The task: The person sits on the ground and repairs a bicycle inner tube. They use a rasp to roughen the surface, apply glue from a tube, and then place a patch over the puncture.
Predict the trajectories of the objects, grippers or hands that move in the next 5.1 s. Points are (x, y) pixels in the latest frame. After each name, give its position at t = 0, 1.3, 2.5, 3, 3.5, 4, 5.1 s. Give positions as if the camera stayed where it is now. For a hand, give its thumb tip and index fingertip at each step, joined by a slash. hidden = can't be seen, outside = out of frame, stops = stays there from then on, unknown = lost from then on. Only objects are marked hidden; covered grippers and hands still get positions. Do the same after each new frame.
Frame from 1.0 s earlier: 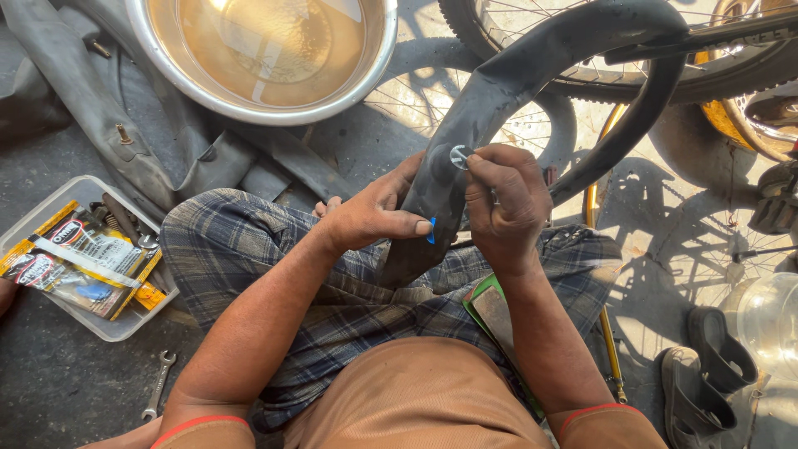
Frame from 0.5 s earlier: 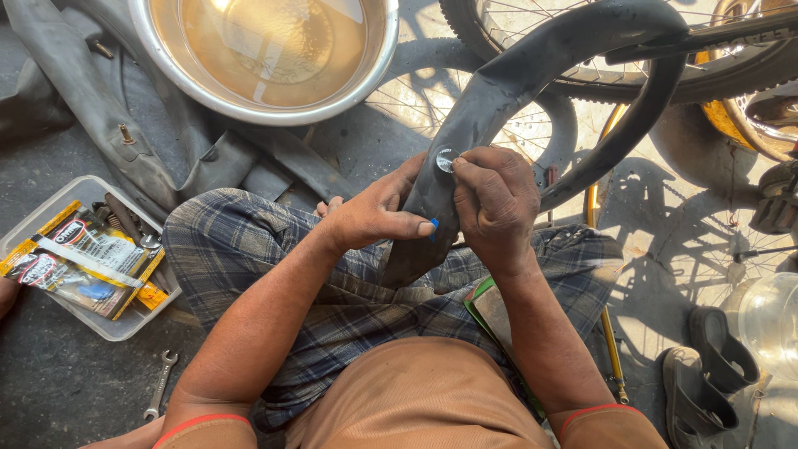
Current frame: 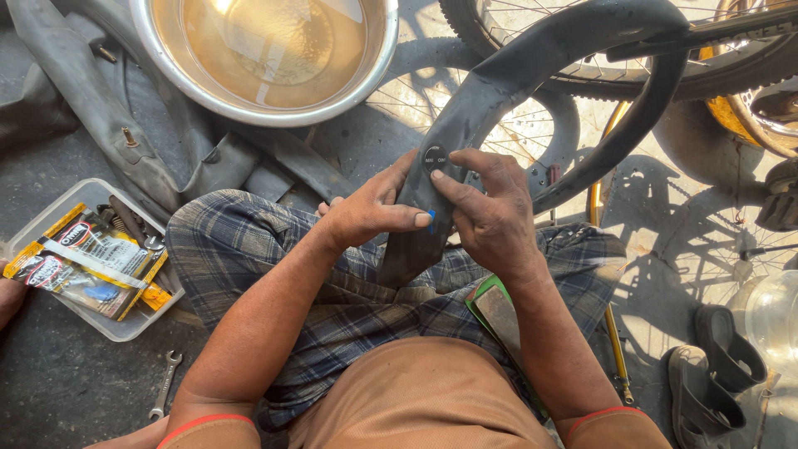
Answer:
black bicycle inner tube: (474, 100) (468, 117) hidden hidden (367, 175) (367, 175) (429, 145)
small round tire patch: (435, 157) (437, 175) hidden hidden (419, 172) (419, 172) (417, 198)
small blue patch backing film: (431, 216) (437, 234) hidden hidden hidden (407, 225) (407, 225)
left hand: (423, 219)/(436, 153) (434, 237)/(429, 171) (158, 417)/(178, 411) (168, 405)/(191, 397) (189, 396)/(211, 380) (401, 158)/(386, 146) (415, 209)/(431, 186)
right hand: (461, 199)/(442, 176) (472, 159)/(440, 157) unknown

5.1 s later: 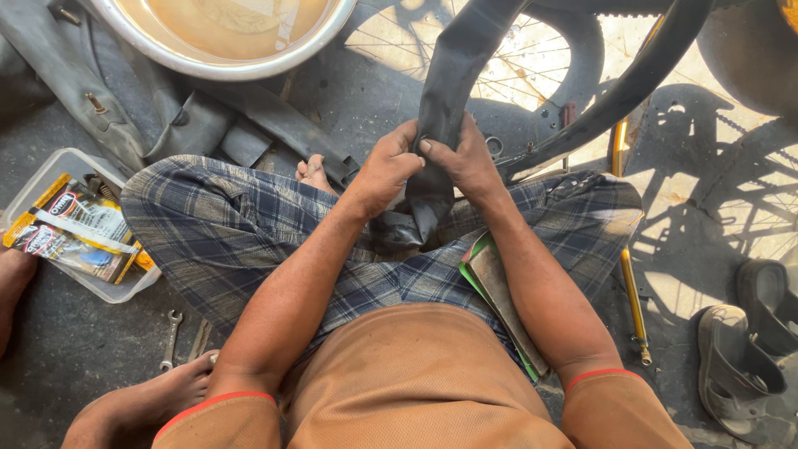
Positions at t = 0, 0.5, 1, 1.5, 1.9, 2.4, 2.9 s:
black bicycle inner tube: (450, 75) (455, 77) (452, 79) (452, 84) (451, 89) (452, 109) (473, 128)
left hand: (419, 160)/(439, 129) (415, 128)/(440, 141) (408, 119)/(440, 136) (407, 118)/(439, 133) (404, 120)/(440, 129) (415, 116)/(449, 118) (448, 171)/(430, 146)
right hand: (421, 144)/(436, 114) (439, 154)/(441, 119) (439, 139)/(434, 122) (436, 152)/(436, 119) (442, 156)/(435, 118) (433, 136)/(440, 111) (486, 101)/(483, 92)

